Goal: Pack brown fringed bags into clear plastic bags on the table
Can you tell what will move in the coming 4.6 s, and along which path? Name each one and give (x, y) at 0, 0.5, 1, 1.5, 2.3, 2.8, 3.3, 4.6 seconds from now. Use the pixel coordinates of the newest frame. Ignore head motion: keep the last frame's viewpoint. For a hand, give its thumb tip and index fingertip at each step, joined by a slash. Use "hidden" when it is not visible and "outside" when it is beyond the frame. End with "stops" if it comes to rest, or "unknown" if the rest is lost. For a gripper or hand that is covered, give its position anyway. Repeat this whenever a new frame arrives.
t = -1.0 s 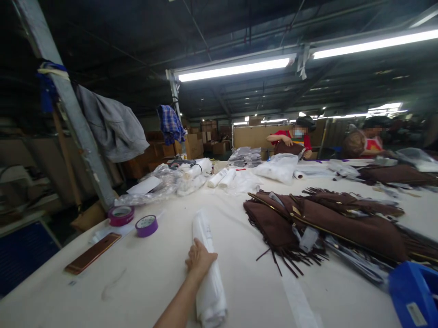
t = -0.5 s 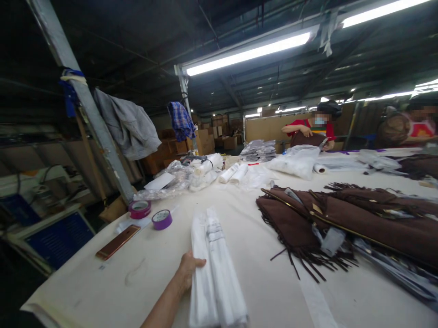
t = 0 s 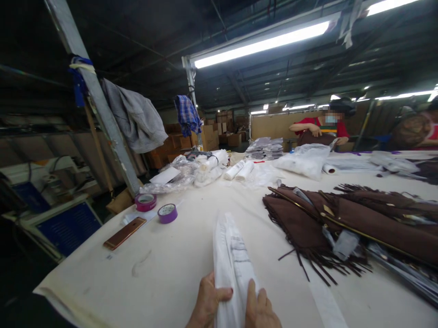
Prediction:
stack of clear plastic bags: (233, 278) (239, 283) (245, 286) (249, 288) (257, 297) (256, 300) (249, 293) (251, 303)
left hand: (232, 294)/(230, 275) (225, 294)/(223, 277) (222, 296)/(222, 277) (217, 290)/(226, 256) (226, 255)/(237, 252) (223, 235)/(233, 238) (292, 312)/(289, 276) outside/(290, 293)
right hand: (264, 315)/(258, 280) (265, 307)/(266, 279) (283, 294)/(282, 277) (288, 285)/(292, 278) (293, 279)/(294, 287) (292, 280)/(298, 286) (295, 281)/(301, 288) (272, 270)/(277, 279)

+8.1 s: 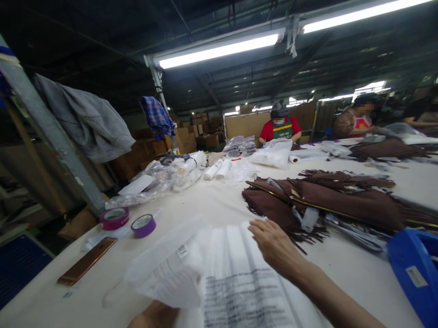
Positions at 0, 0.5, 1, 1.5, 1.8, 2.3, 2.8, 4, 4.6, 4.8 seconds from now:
single clear printed plastic bag: hidden (172, 276) (210, 281) (252, 288) (251, 291) (261, 320) (262, 317) (260, 302) (260, 305) (258, 310)
right hand: (264, 242)/(253, 240) (242, 268)/(246, 249) (265, 225)/(245, 225) (276, 260)/(273, 263) (279, 259)/(287, 277) (296, 289)/(296, 301) (291, 290)/(300, 309) (288, 284)/(279, 261) (268, 280)/(269, 284) (269, 284)/(270, 286)

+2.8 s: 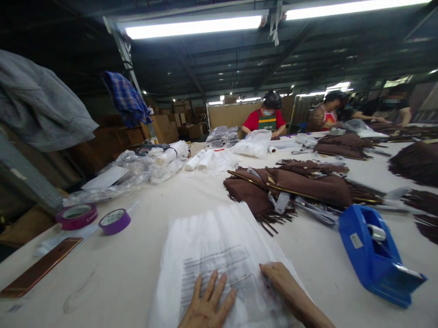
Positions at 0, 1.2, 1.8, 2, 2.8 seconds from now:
single clear printed plastic bag: (236, 290) (235, 277) (235, 280) (233, 285) (235, 301)
left hand: (215, 310)/(237, 292) (230, 291)/(229, 264) (230, 292)/(229, 267) (222, 284)/(227, 270) (217, 271)/(218, 277)
right hand: (262, 263)/(268, 277) (260, 258)/(253, 240) (243, 257)/(244, 261) (243, 260)/(244, 262) (249, 267)/(251, 274)

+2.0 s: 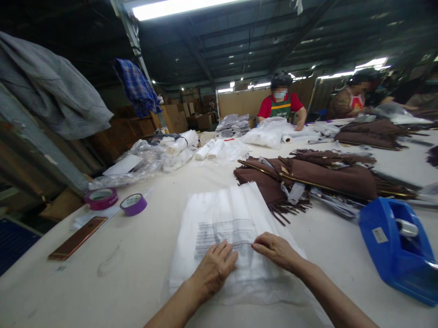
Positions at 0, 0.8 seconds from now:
single clear printed plastic bag: (243, 269) (245, 283)
left hand: (232, 267)/(237, 255) (228, 255)/(228, 261)
right hand: (253, 248)/(254, 249) (259, 254)/(261, 261)

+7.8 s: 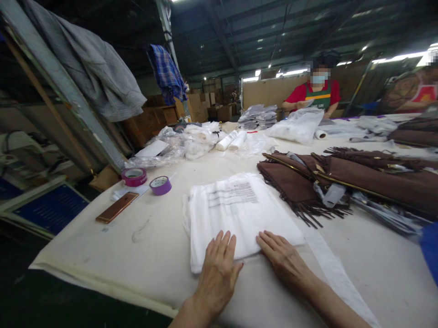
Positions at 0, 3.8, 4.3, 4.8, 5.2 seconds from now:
stack of clear plastic bags: (236, 217) (228, 222) (235, 214) (235, 205) (255, 231)
brown fringed bag: hidden hidden hidden (367, 283) (310, 298)
left hand: (235, 263)/(236, 242) (220, 258)/(215, 232) (220, 254)/(217, 231) (225, 237)/(219, 207) (246, 299)/(259, 274)

